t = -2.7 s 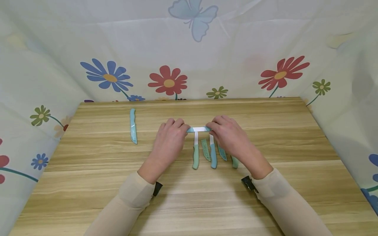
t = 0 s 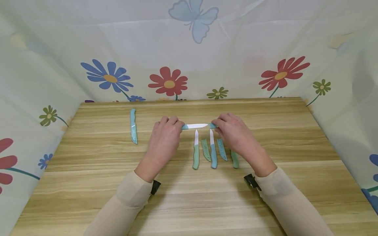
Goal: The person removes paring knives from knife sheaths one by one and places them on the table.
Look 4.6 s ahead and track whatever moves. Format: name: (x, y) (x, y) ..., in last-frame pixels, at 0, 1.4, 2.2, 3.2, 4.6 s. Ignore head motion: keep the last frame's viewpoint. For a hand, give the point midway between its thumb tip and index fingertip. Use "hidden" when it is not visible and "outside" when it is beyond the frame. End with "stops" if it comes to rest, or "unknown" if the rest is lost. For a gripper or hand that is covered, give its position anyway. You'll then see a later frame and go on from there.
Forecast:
blue-handled paring knife with white blade: (186, 127) (175, 134) (175, 144) (177, 147) (179, 151)
blue perforated knife sheath: (214, 127) (200, 134) (189, 154) (189, 157) (188, 151)
left hand: (179, 127) (165, 136) (169, 145) (172, 147) (176, 144)
right hand: (209, 127) (192, 132) (183, 144) (184, 147) (188, 141)

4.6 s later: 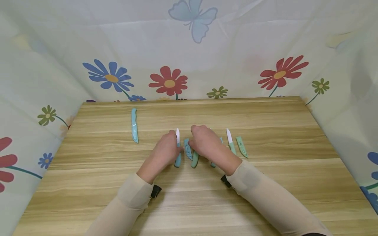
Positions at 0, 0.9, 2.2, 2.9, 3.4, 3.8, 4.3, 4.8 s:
blue-handled paring knife with white blade: (178, 147) (178, 147) (174, 155) stops
blue perforated knife sheath: (135, 134) (135, 134) (135, 134) (135, 134) (135, 133) (135, 133) (136, 133) (147, 133)
left hand: (176, 143) (176, 144) (156, 124) (133, 113) (131, 114) (132, 113) (130, 112) (131, 116)
right hand: (188, 140) (187, 138) (178, 136) (168, 139) (167, 140) (166, 141) (158, 140) (153, 139)

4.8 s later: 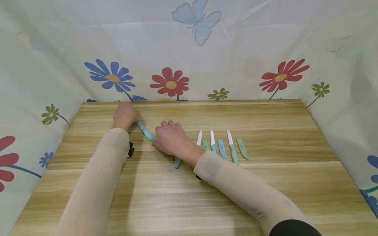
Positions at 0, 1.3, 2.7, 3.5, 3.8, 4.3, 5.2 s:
blue-handled paring knife with white blade: (141, 125) (146, 122) (171, 114) (187, 120) (192, 125) (196, 128) (196, 126)
blue perforated knife sheath: (148, 134) (155, 129) (184, 117) (201, 120) (206, 125) (209, 128) (209, 127)
left hand: (132, 116) (136, 115) (150, 105) (163, 116) (168, 121) (172, 124) (173, 116)
right hand: (154, 140) (161, 136) (188, 121) (204, 121) (209, 125) (212, 129) (212, 128)

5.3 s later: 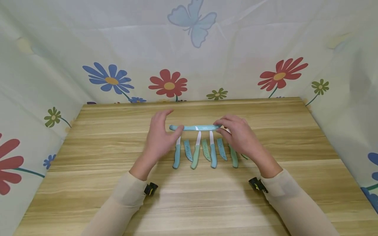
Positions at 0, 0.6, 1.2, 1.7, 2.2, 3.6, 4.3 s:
blue-handled paring knife with white blade: (193, 128) (192, 130) (193, 130) (194, 133) (197, 137) stops
blue perforated knife sheath: (207, 128) (206, 129) (206, 129) (208, 132) (208, 138) (207, 138) hidden
left hand: (176, 118) (186, 131) (186, 132) (187, 134) (190, 137) stops
right hand: (211, 128) (209, 129) (210, 130) (207, 131) (201, 137) (202, 139) unknown

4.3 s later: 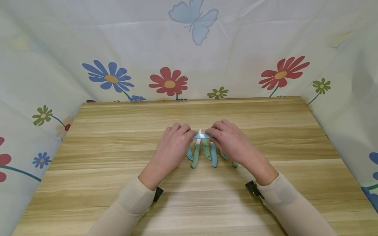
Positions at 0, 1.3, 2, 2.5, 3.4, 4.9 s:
left hand: (190, 137) (189, 136) (188, 136) (187, 135) (186, 135) (184, 133)

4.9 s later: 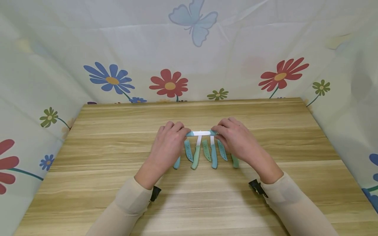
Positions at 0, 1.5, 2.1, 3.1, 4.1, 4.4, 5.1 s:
blue-handled paring knife with white blade: (191, 134) (186, 131) (174, 130) (155, 133) (155, 142) (157, 143) (158, 145)
blue perforated knife sheath: (214, 133) (216, 131) (210, 131) (181, 133) (168, 154) stops
left hand: (184, 135) (179, 131) (167, 131) (148, 136) (149, 146) stops
right hand: (209, 134) (212, 132) (206, 132) (174, 133) (164, 144) stops

